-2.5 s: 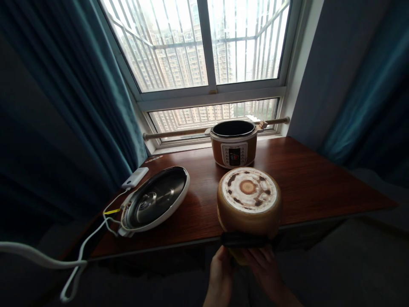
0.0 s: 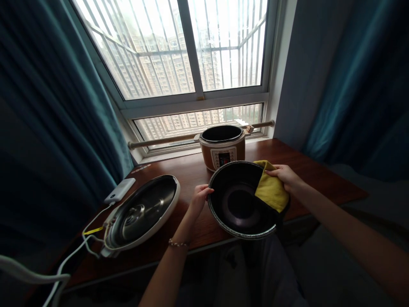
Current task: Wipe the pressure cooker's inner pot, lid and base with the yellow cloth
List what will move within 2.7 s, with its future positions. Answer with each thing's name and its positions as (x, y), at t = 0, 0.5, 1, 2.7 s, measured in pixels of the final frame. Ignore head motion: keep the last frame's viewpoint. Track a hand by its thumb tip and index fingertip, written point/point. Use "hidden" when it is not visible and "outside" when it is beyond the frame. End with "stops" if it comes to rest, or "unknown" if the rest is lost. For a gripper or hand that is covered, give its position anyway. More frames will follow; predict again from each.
yellow cloth with black trim: (271, 188) (268, 185) (268, 186) (260, 232)
left hand: (214, 190)/(211, 196) (214, 187)/(212, 192) (215, 186)/(211, 193) (236, 221)/(242, 217)
right hand: (264, 173)/(263, 168) (262, 172)/(260, 168) (260, 173)/(259, 171) (244, 216)/(256, 221)

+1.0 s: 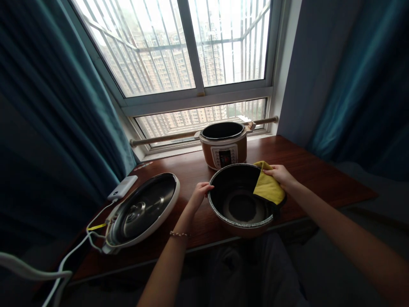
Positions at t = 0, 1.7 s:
yellow cloth with black trim: (269, 185) (259, 235)
left hand: (214, 185)/(210, 192) (234, 223)/(241, 218)
right hand: (261, 172)/(261, 170) (243, 217)/(256, 223)

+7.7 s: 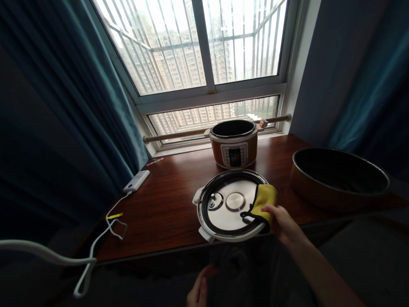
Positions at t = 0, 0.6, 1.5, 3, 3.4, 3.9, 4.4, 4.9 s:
yellow cloth with black trim: (263, 204) (265, 206) (244, 233) (224, 221) (228, 215) (185, 202) (222, 183) (231, 198)
right hand: (260, 208)/(261, 206) (276, 204)/(271, 204) (229, 237)/(228, 237) (267, 205)/(275, 191) (266, 213)/(270, 202) (266, 207)/(266, 199) (268, 211)/(271, 201) (266, 208)/(269, 200)

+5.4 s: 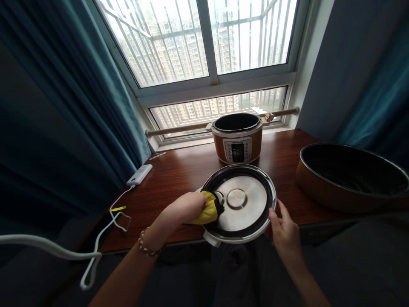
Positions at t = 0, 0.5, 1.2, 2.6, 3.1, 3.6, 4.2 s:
yellow cloth with black trim: (206, 209) (228, 233) (167, 224) (223, 205) (194, 226) (224, 218) (261, 207)
left hand: (206, 209)/(205, 213) (232, 240)/(235, 246) (161, 217)/(162, 217) (220, 206)/(225, 207) (190, 220)/(190, 217) unknown
right hand: (270, 209)/(273, 200) (271, 210)/(273, 200) (271, 209)/(273, 200) (271, 210)/(274, 199) (269, 227)/(270, 210) (311, 249)/(296, 241) (301, 236)/(296, 233)

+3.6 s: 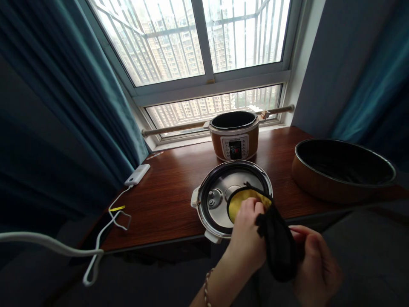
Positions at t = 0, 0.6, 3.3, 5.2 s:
yellow cloth with black trim: (224, 211) (258, 200) (205, 266) (168, 233)
white-rimmed pressure cooker lid: (234, 199) (234, 195) (201, 212) (201, 212)
right hand: (305, 235)/(292, 229) (296, 225)/(292, 222) unknown

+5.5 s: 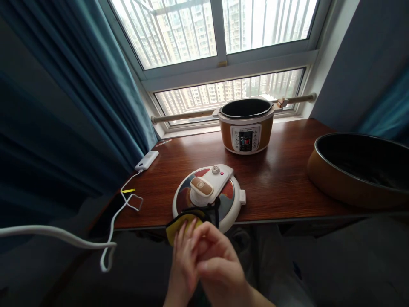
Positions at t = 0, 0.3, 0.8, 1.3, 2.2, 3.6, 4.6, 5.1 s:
yellow cloth with black trim: (172, 209) (170, 198) (219, 163) (229, 181) (238, 192) (195, 203) (227, 170) (222, 216)
right hand: (187, 271)/(184, 255) (236, 241)/(229, 227) (235, 240)/(225, 221) (244, 239)/(231, 229) (238, 193)/(238, 184) (195, 218)/(193, 217) (229, 171)/(226, 172) (222, 233)/(214, 230)

